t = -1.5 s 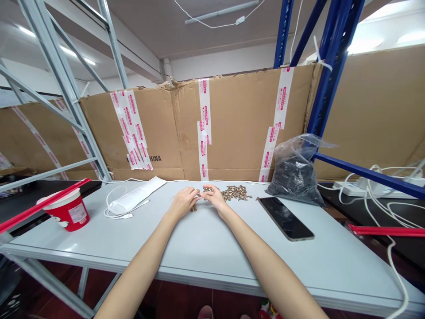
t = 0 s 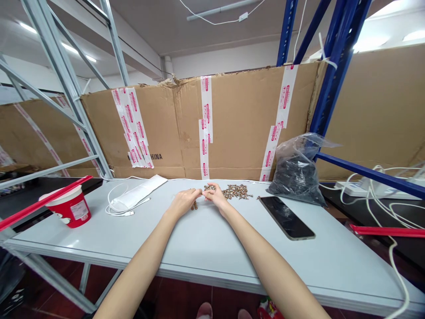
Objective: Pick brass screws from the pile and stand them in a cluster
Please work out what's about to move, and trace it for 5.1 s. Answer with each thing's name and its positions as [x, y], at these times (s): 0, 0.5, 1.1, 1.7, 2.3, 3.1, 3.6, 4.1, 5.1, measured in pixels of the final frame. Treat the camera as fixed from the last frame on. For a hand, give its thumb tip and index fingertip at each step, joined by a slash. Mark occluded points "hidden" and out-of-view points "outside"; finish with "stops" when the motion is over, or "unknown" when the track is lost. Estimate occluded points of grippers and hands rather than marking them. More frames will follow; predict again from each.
brass screw: [202, 193] [201, 193] [202, 191] [200, 194] [187, 197] stops
left hand: [199, 196]/[200, 195] [197, 193]/[196, 195] [197, 194]/[196, 196] [195, 195]/[200, 195] [186, 194]/[188, 197] [187, 195]/[188, 197] [187, 195]/[188, 198] [186, 196]/[188, 198] [174, 193]/[178, 191]
right hand: [202, 192]/[208, 185] [202, 192]/[208, 185] [204, 190]/[209, 185] [202, 192]/[205, 188] [204, 194]/[204, 189] [203, 195]/[201, 191] stops

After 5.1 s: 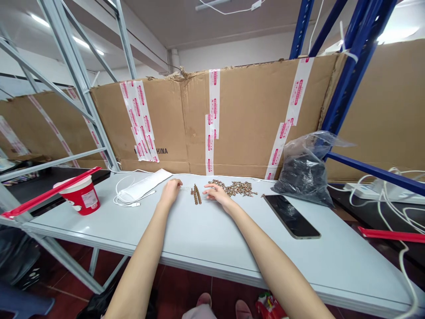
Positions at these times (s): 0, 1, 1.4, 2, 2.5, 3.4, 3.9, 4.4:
brass screw: hidden hidden hidden hidden hidden [213, 192] [203, 188] [204, 186]
left hand: [179, 187]/[183, 186] [182, 187]/[176, 193] [178, 185]/[176, 188] [179, 186]/[176, 191] [179, 188]/[177, 192] [197, 186]/[197, 188] [204, 191]/[204, 182] [200, 188]/[204, 187]
right hand: [208, 192]/[205, 188] [207, 192]/[204, 189] [206, 192]/[203, 189] [206, 193]/[203, 190] [218, 192]/[214, 188] [216, 192]/[214, 192] [204, 185]/[204, 186] [204, 186]/[204, 187]

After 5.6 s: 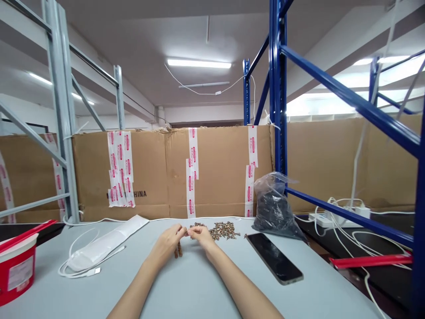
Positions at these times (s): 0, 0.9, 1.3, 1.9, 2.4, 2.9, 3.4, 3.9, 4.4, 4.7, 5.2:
left hand: [182, 236]/[186, 234] [182, 244]/[184, 243] [183, 242]/[183, 241] [183, 239]/[180, 240] [181, 238]/[181, 239] [183, 236]/[180, 235] [183, 235]/[176, 240] [182, 232]/[179, 237] [184, 230]/[181, 239] stops
right hand: [187, 231]/[186, 234] [185, 242]/[186, 246] [182, 240]/[181, 241] [185, 238]/[184, 238] [185, 237]/[183, 237] [185, 238]/[183, 236] [183, 241]/[181, 239] [185, 234]/[183, 231] stops

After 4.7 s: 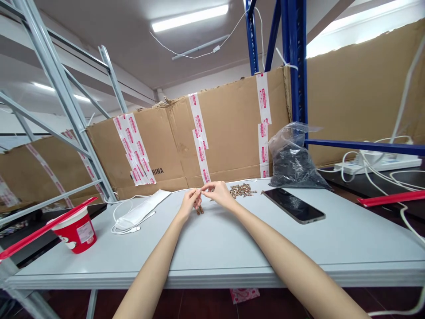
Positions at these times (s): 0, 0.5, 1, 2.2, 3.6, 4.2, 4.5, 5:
brass screw: [201, 191] [200, 191] [200, 192] [201, 193] [189, 204] [191, 204] stops
left hand: [201, 189]/[200, 198] [201, 188]/[201, 197] [200, 188]/[201, 199] [203, 193]/[202, 197] [185, 203]/[188, 203] [190, 204]/[191, 205] [191, 204]/[192, 205] [182, 200]/[182, 201]
right hand: [204, 192]/[201, 191] [202, 193]/[200, 191] [202, 192]/[202, 193] [207, 193]/[207, 193] [214, 204]/[212, 203] stops

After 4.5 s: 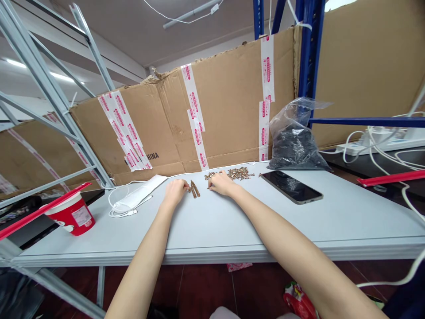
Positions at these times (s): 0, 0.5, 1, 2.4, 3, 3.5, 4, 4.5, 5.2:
brass screw: [209, 188] [209, 189] [208, 189] [209, 189] [209, 189] [210, 188] [200, 179] stops
left hand: [187, 188]/[189, 189] [179, 184]/[178, 185] [175, 190]/[175, 187] [176, 188]/[172, 184] [174, 189]/[170, 185] [179, 178]/[179, 177] [199, 184]/[202, 180] [196, 180]/[199, 181] [198, 182]/[197, 184]
right hand: [210, 188]/[210, 188] [211, 187]/[211, 189] [210, 187]/[210, 189] [211, 187]/[210, 188] [211, 187]/[211, 189] [211, 188]/[210, 189] [202, 182]/[201, 180] stops

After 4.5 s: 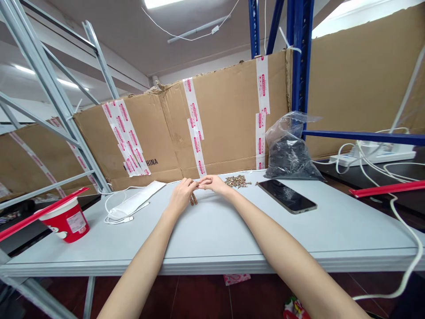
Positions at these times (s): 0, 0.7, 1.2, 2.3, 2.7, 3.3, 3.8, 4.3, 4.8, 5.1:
brass screw: [197, 185] [197, 186] [198, 186] [200, 186] [199, 187] [198, 188] [198, 188] [191, 187] [184, 195] [185, 196]
left hand: [194, 187]/[197, 188] [196, 189]/[195, 191] [195, 189]/[194, 191] [197, 190]/[196, 191] [196, 191]/[199, 189] [198, 188]/[195, 191] [195, 188]/[197, 189] [190, 186]/[191, 189] [180, 192]/[182, 195] [180, 196]/[184, 199]
right hand: [199, 188]/[199, 184] [198, 188]/[200, 185] [198, 189]/[200, 186] [198, 190]/[200, 187] [198, 189]/[201, 186] [200, 187]/[201, 185] [200, 188]/[200, 187] [201, 188]/[200, 184] [217, 189]/[212, 183] [217, 188]/[214, 188]

